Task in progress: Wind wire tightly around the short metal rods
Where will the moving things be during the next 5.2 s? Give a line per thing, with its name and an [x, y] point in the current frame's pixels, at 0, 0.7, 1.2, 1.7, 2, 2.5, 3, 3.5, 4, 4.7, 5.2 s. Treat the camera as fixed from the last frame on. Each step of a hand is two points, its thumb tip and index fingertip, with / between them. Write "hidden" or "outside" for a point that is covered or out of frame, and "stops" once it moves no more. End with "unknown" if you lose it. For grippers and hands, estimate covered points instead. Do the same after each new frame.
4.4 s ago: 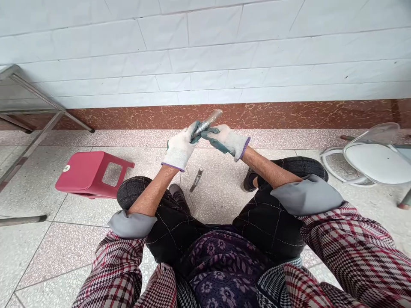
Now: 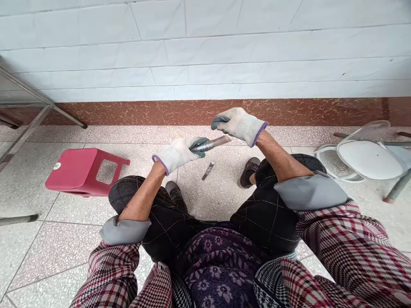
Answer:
short wire-wrapped metal rod: [203, 147] [181, 122] [198, 126] [190, 105] [197, 126] [202, 141] [199, 127] [188, 126] [204, 145] [186, 126] [201, 137]
short metal rod with thin wire: [208, 171] [208, 169] [207, 169] [206, 169] [210, 174] [212, 170] [214, 165] [199, 170] [195, 175] [190, 181] [227, 164]
left hand: [199, 156]/[205, 142] [182, 128]/[181, 125] [197, 133]/[199, 126] [202, 120]/[204, 113] [194, 128]/[196, 127] [196, 143]/[200, 143] [202, 133]/[206, 127] [184, 129]/[187, 125] [197, 148]/[199, 147] [184, 131]/[187, 129] [200, 147]/[203, 144]
right hand: [217, 127]/[214, 132] [196, 143]/[198, 145] unknown

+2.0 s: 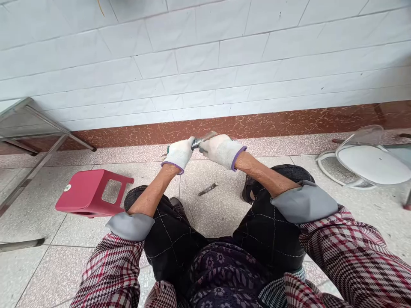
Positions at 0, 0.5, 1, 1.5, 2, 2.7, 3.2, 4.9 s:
short wire-wrapped metal rod: [193, 145] [199, 157] [194, 145] [185, 145] [200, 161] [184, 144] [196, 154] [166, 135]
short metal rod with thin wire: [207, 189] [208, 185] [209, 180] [196, 185] [193, 190] [189, 197] [223, 178] [196, 179]
left hand: [191, 147]/[193, 145] [194, 160]/[197, 160] [197, 151]/[201, 145] [182, 147]/[185, 144] [194, 164]/[196, 163] [182, 149]/[185, 147] [197, 163]/[200, 161] [178, 142]/[180, 133]

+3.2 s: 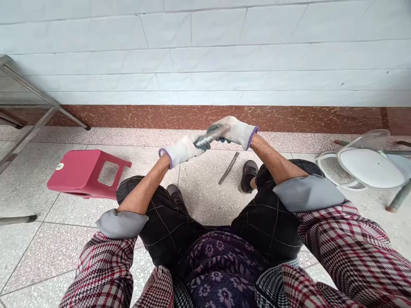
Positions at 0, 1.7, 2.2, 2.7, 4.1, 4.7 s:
short wire-wrapped metal rod: [203, 140] [171, 116] [196, 140] [193, 129] [181, 123] [202, 145]
short metal rod with thin wire: [229, 168] [201, 167] [212, 172] [216, 172] [212, 178] [215, 179]
left hand: [203, 150]/[205, 148] [185, 125]/[186, 116] [190, 143]/[195, 142] [194, 139]/[199, 133] [194, 136]/[195, 121] [196, 148]/[201, 148]
right hand: [213, 135]/[208, 138] [205, 137]/[201, 141] [219, 130]/[215, 132] [208, 135]/[205, 140] [207, 142]/[202, 140] [218, 131]/[217, 135]

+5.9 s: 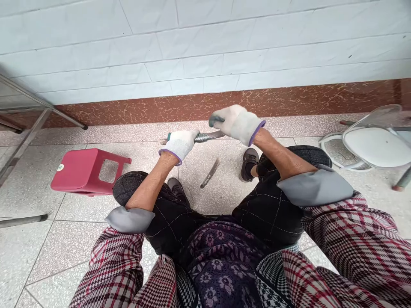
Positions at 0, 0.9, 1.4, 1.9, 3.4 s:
short wire-wrapped metal rod: [196, 139] [190, 125] [190, 123] [190, 109] [191, 116]
short metal rod with thin wire: [210, 174] [182, 169] [211, 165] [219, 164] [224, 190]
left hand: [190, 141]/[195, 143] [197, 137]/[200, 131] [201, 121]/[191, 128] [203, 120]/[198, 105] [200, 127]/[197, 111]
right hand: [211, 126]/[210, 130] [201, 109]/[200, 108] [197, 94]/[197, 109] [202, 122]/[209, 126] [204, 130]/[207, 134]

